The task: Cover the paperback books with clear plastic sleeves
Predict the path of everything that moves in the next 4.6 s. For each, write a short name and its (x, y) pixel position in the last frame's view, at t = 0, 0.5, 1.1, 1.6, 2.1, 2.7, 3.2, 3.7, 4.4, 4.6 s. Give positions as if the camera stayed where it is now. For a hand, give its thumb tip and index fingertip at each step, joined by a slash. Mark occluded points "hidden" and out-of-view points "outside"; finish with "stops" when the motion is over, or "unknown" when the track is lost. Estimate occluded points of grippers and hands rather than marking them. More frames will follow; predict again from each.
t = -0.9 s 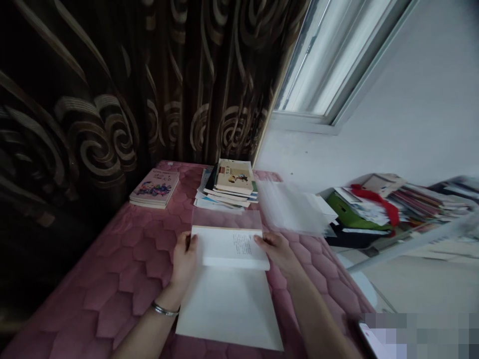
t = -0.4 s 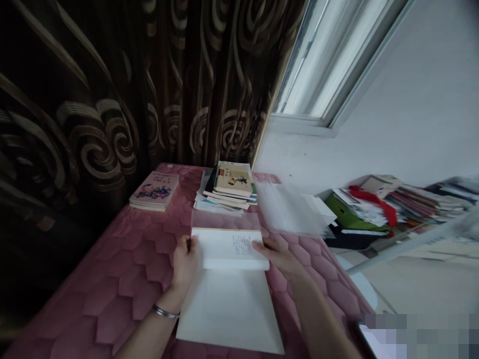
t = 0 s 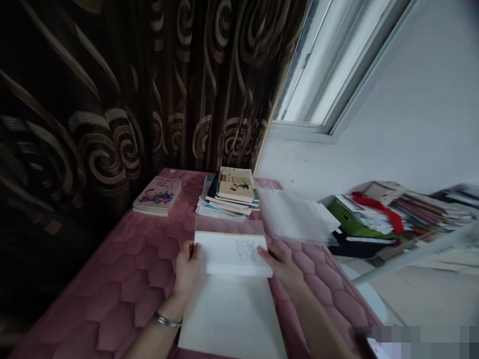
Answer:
right hand: (258, 248)/(257, 253) (261, 249)/(264, 264) (261, 251)/(264, 264) (264, 253)/(260, 259) (264, 253)/(261, 260) (264, 254)/(260, 260) (264, 254)/(263, 262) (263, 252)/(263, 264) (264, 252)/(260, 259) (264, 252)/(259, 258)

